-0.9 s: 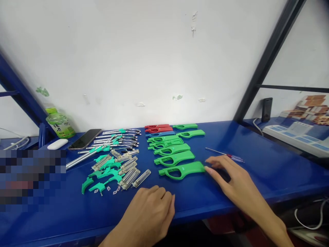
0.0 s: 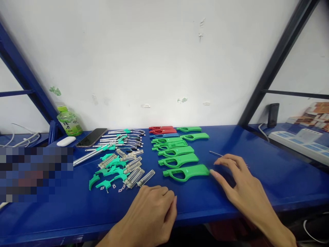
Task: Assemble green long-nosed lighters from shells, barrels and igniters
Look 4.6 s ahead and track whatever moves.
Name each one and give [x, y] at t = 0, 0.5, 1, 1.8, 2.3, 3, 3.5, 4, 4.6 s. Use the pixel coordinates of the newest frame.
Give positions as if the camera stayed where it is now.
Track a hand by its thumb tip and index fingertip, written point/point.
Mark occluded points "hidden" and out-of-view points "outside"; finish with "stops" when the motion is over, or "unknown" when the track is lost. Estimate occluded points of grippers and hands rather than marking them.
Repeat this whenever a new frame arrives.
green lighter shell cover half: [188, 171] [188, 171] [188, 172] [219, 159] stops
green lighter shell base half: [188, 174] [188, 174] [188, 174] [188, 174] [187, 174] [189, 176] [191, 180] [192, 196] [191, 198]
metal barrel with teal collar and wired igniter: hidden hidden hidden hidden [93, 152] [95, 148] [117, 168] [157, 204] [151, 207]
left hand: [171, 196]/[168, 214] [174, 198]/[172, 211] [174, 196]/[173, 209] [152, 173]/[149, 183] [96, 150]/[94, 150] [95, 150]/[93, 150] unknown
right hand: [213, 170]/[215, 164] [211, 175]/[211, 166] [196, 177]/[192, 170] [220, 161]/[223, 158] [202, 183]/[195, 170] [203, 183]/[198, 177] [202, 185]/[201, 186] [200, 201]/[194, 186] [201, 202]/[197, 193]

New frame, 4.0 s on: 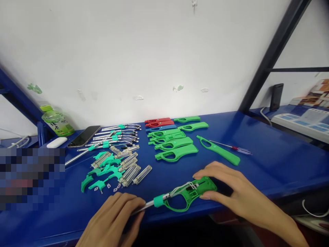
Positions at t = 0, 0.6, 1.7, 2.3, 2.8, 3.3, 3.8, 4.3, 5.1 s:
metal barrel with teal collar and wired igniter: [153, 203] [147, 206] [146, 206] [146, 211] [147, 205] [148, 203] [148, 200] stops
left hand: [145, 213]/[146, 205] [134, 218]/[140, 203] [146, 216]/[150, 194] [148, 217]/[153, 202] [146, 213]/[153, 200] [136, 207]/[156, 194] [146, 204]/[154, 198] [138, 208]/[157, 194] [140, 210]/[159, 194]
right hand: [201, 195]/[194, 180] [201, 196]/[197, 186] stops

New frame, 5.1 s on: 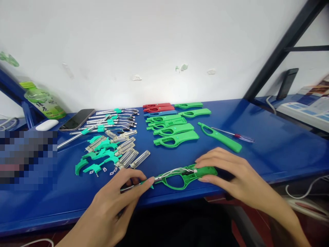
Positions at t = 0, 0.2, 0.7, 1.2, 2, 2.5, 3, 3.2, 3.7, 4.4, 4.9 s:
metal barrel with teal collar and wired igniter: [146, 183] [146, 182] [148, 176] [148, 176] [148, 176] [148, 175] [148, 176] [148, 177] [148, 176] stops
left hand: [137, 192]/[157, 178] [137, 192]/[156, 179] [141, 182]/[159, 174] [143, 181]/[160, 172] [146, 180]/[161, 173] [145, 180]/[160, 172] [144, 181]/[158, 171] [147, 182]/[157, 171] [135, 181]/[158, 167] [142, 183]/[159, 173] [142, 178]/[158, 169]
right hand: [200, 178]/[196, 171] [201, 177]/[193, 172] [200, 169]/[195, 166] [200, 169]/[198, 171] [198, 172]/[194, 165] [198, 166]/[195, 166] [197, 163]/[194, 164] [196, 165]/[193, 166] [196, 169]/[193, 167] [198, 166]/[195, 168] [198, 169]/[197, 173]

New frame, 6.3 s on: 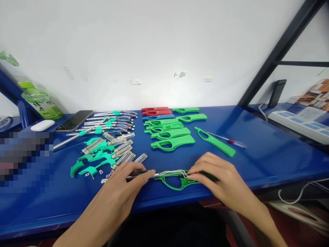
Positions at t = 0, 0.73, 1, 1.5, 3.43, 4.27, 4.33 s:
teal plastic trigger: [89, 171] [89, 171] [89, 171] [89, 171] hidden [179, 178] [180, 178]
left hand: [140, 180]/[156, 173] [136, 183]/[157, 171] stops

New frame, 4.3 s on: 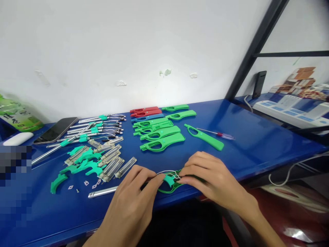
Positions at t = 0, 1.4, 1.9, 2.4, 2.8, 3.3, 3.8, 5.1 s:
right hand: [180, 181]/[180, 179] [180, 184]/[183, 181] [180, 185]/[182, 182] [180, 185]/[181, 180] [180, 185]/[181, 180] [181, 184]/[181, 180] [182, 173]/[175, 172] [184, 182]/[182, 180]

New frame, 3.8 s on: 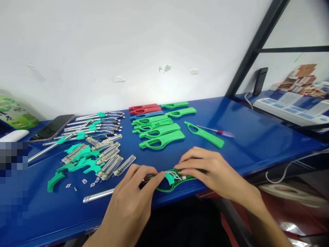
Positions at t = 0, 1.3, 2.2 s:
left hand: [147, 178]/[164, 173] [147, 180]/[166, 174] [155, 190]/[170, 175]
right hand: [182, 170]/[175, 169] [184, 180]/[182, 177] [181, 189]/[182, 184]

